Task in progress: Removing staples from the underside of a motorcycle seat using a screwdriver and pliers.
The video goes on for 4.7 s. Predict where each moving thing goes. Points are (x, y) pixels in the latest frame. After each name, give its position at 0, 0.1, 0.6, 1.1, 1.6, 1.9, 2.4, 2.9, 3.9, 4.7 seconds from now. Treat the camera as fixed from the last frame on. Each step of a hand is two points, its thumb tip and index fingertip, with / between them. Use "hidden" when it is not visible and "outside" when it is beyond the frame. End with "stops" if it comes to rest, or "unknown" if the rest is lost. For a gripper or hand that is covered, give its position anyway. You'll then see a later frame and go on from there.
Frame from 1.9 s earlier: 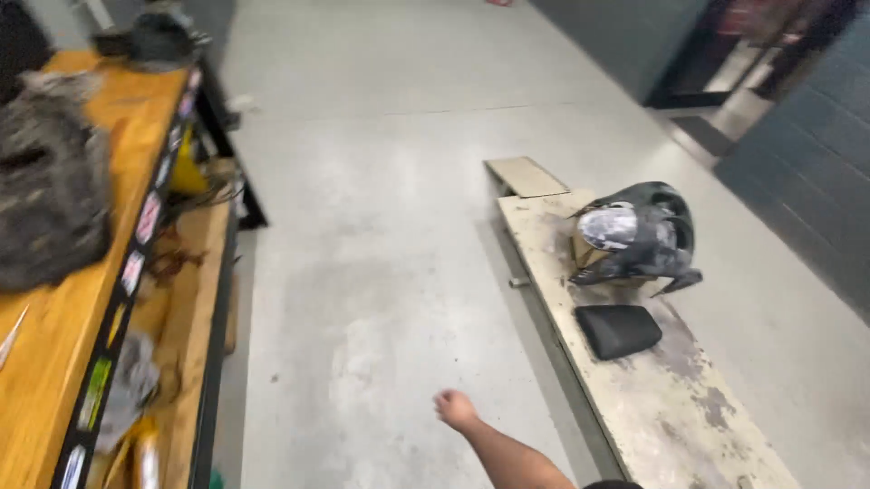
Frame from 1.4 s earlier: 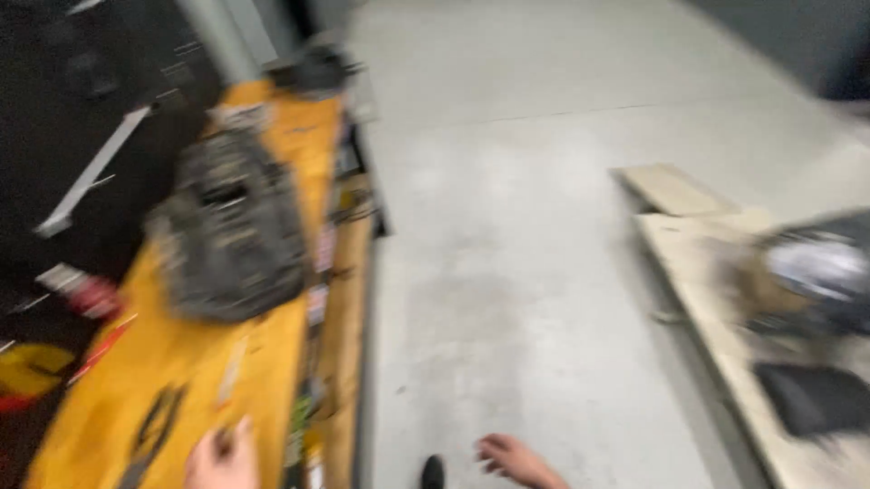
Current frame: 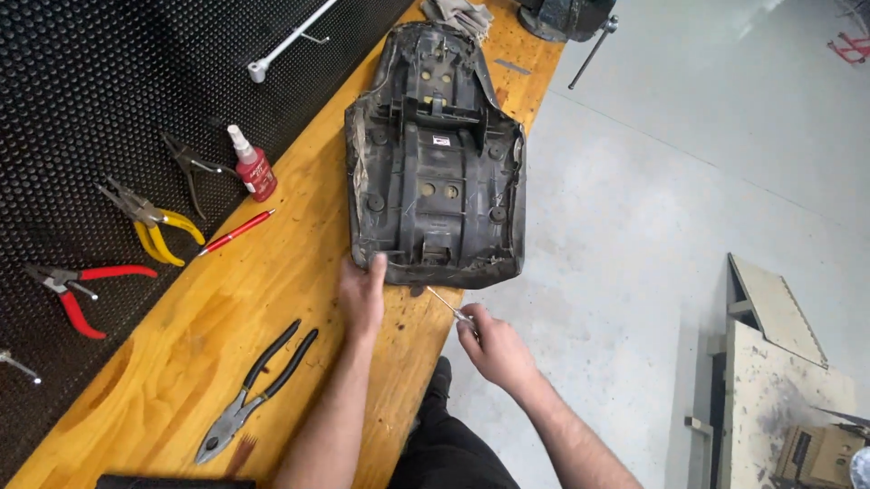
clear screwdriver with orange cap: (455, 311) (442, 311) hidden hidden hidden hidden hidden hidden hidden (431, 297)
left hand: (383, 260)/(366, 260) (394, 253)/(387, 260) (383, 239)/(389, 256) (380, 240)/(388, 260) (385, 241)/(388, 256) (378, 243)/(385, 255) (379, 244)/(387, 258) (376, 240)/(386, 259) (378, 240)/(386, 252) (383, 241)/(387, 252)
right hand: (461, 327)/(462, 317) (442, 322)/(447, 312) (435, 291)/(429, 281) (430, 263)/(432, 261) (418, 254)/(419, 258) (416, 255)/(415, 258) (420, 251)/(416, 255) (418, 255)/(414, 258) (419, 291)/(420, 282) (435, 312)/(436, 290)

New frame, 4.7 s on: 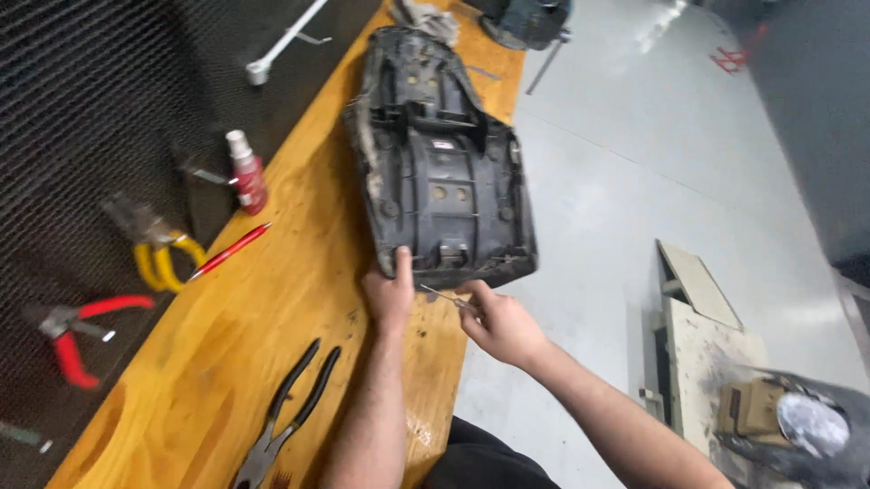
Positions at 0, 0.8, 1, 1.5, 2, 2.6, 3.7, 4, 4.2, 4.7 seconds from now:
clear screwdriver with orange cap: (455, 303) (284, 348) stops
black-handled pliers: (281, 427) (278, 426) (279, 424) (288, 419) (478, 328) (465, 319) (460, 332) (465, 378) (458, 375) (441, 357)
left hand: (406, 249)/(402, 261) (400, 248)/(402, 254) (403, 248)/(406, 257) (399, 250)/(403, 264) (403, 249)/(405, 261) (400, 260)/(399, 262) (403, 250)/(404, 265) (387, 246)/(393, 260) stops
right hand: (466, 317)/(463, 294) (324, 420)/(290, 395) (303, 409)/(287, 403) (301, 436)/(293, 411) (480, 342)/(485, 365) (455, 312)/(452, 344) (448, 332)/(459, 362) (457, 372)/(479, 406) (448, 370)/(469, 404) (444, 349)/(420, 377)

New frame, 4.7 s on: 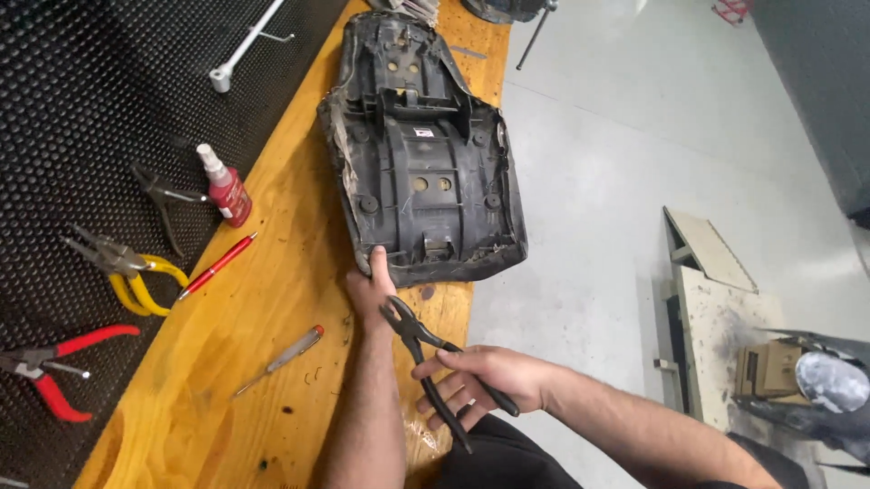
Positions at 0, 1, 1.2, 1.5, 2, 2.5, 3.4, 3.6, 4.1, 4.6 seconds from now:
black-handled pliers: (435, 360) (457, 316) (458, 315) (448, 323) (447, 368) (427, 397) (450, 406) (474, 384) (453, 321) (440, 319)
right hand: (438, 351)/(417, 380) (454, 303)/(442, 329) (450, 313)/(455, 334) (450, 308)/(464, 339) (454, 357)/(467, 394) (431, 389)/(440, 431) (444, 414)/(443, 440) (468, 387)/(474, 406) (447, 318)/(430, 330) (425, 298)/(413, 327)

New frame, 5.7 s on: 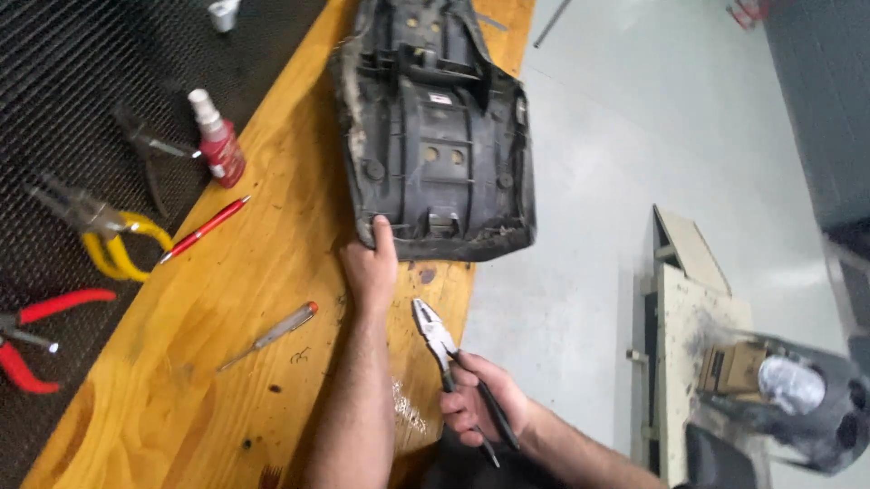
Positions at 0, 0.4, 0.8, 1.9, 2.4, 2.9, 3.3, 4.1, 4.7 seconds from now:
black-handled pliers: (454, 369) (386, 386) (424, 375) (478, 283) (482, 279) (471, 300) (462, 372) (466, 290) (485, 277)
left hand: (379, 218)/(391, 239) (382, 216)/(389, 234) (383, 217)/(389, 239) (388, 217)/(388, 230) (388, 214)/(389, 228) (382, 212)/(384, 222) stops
right hand: (460, 355)/(476, 387) (381, 390)/(365, 411) (412, 356)/(405, 401) (465, 287)/(476, 309) (468, 279)/(482, 302) (470, 290)/(478, 305) (457, 373)/(470, 408) (466, 279)/(456, 300) (490, 292)/(498, 276)

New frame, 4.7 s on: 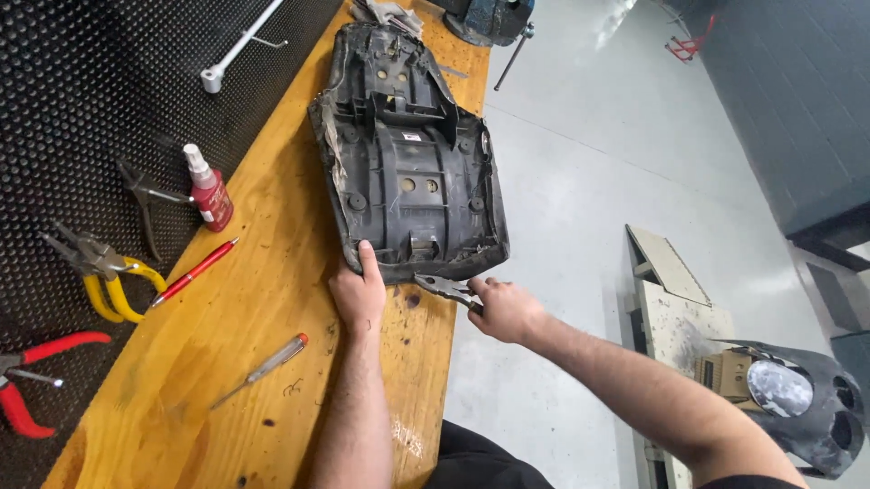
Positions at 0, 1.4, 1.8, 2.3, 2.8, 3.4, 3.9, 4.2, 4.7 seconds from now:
black-handled pliers: (465, 297) (475, 330) (472, 314) (466, 312) (465, 364) (432, 362) (482, 321) (485, 313) (478, 327)
left hand: (362, 244)/(363, 257) (406, 250)/(371, 244) (403, 251)/(374, 251) (393, 247)/(371, 249) stops
right hand: (471, 310)/(477, 295) (460, 322)/(458, 342) (454, 308)/(453, 324) (442, 299)/(454, 319) (462, 347)/(474, 370) (423, 347)/(416, 373) (468, 309)/(459, 326) (469, 300)/(471, 323) (472, 330)/(460, 335)

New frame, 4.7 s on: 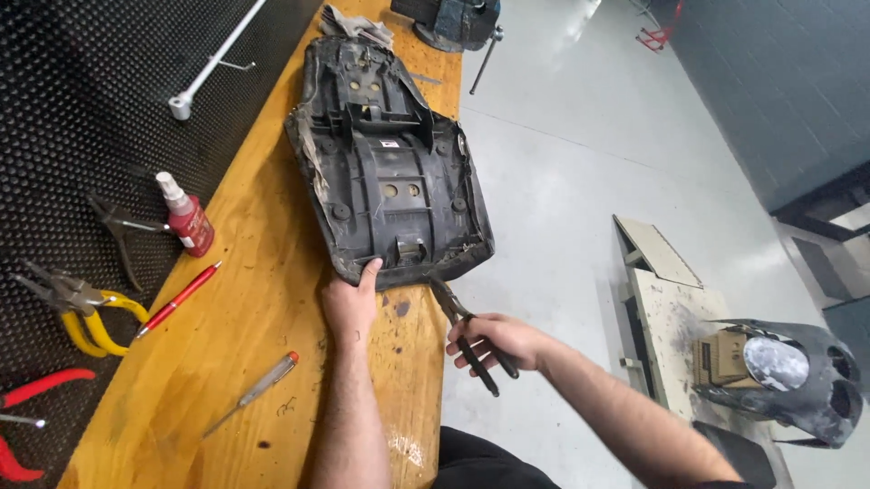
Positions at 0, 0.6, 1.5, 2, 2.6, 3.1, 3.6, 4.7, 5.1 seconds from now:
black-handled pliers: (468, 330) (472, 318) (471, 333) (478, 346) (472, 322) (470, 304) (447, 352) (473, 373) (476, 385)
left hand: (376, 256)/(357, 265) (379, 261)/(360, 268) (378, 262)/(359, 269) (378, 259)/(364, 265) (380, 260)/(363, 269) (378, 263)/(362, 270) (376, 260)/(363, 264) (419, 288)/(416, 278) (420, 285)/(412, 289)
right hand: (462, 334)/(451, 340) (456, 308)/(450, 327) (460, 324)/(458, 346) (480, 355)/(473, 363) (471, 326)/(471, 321) (471, 296)/(468, 312) (453, 354)/(457, 369) (480, 376)/(477, 390) (482, 385)/(479, 401)

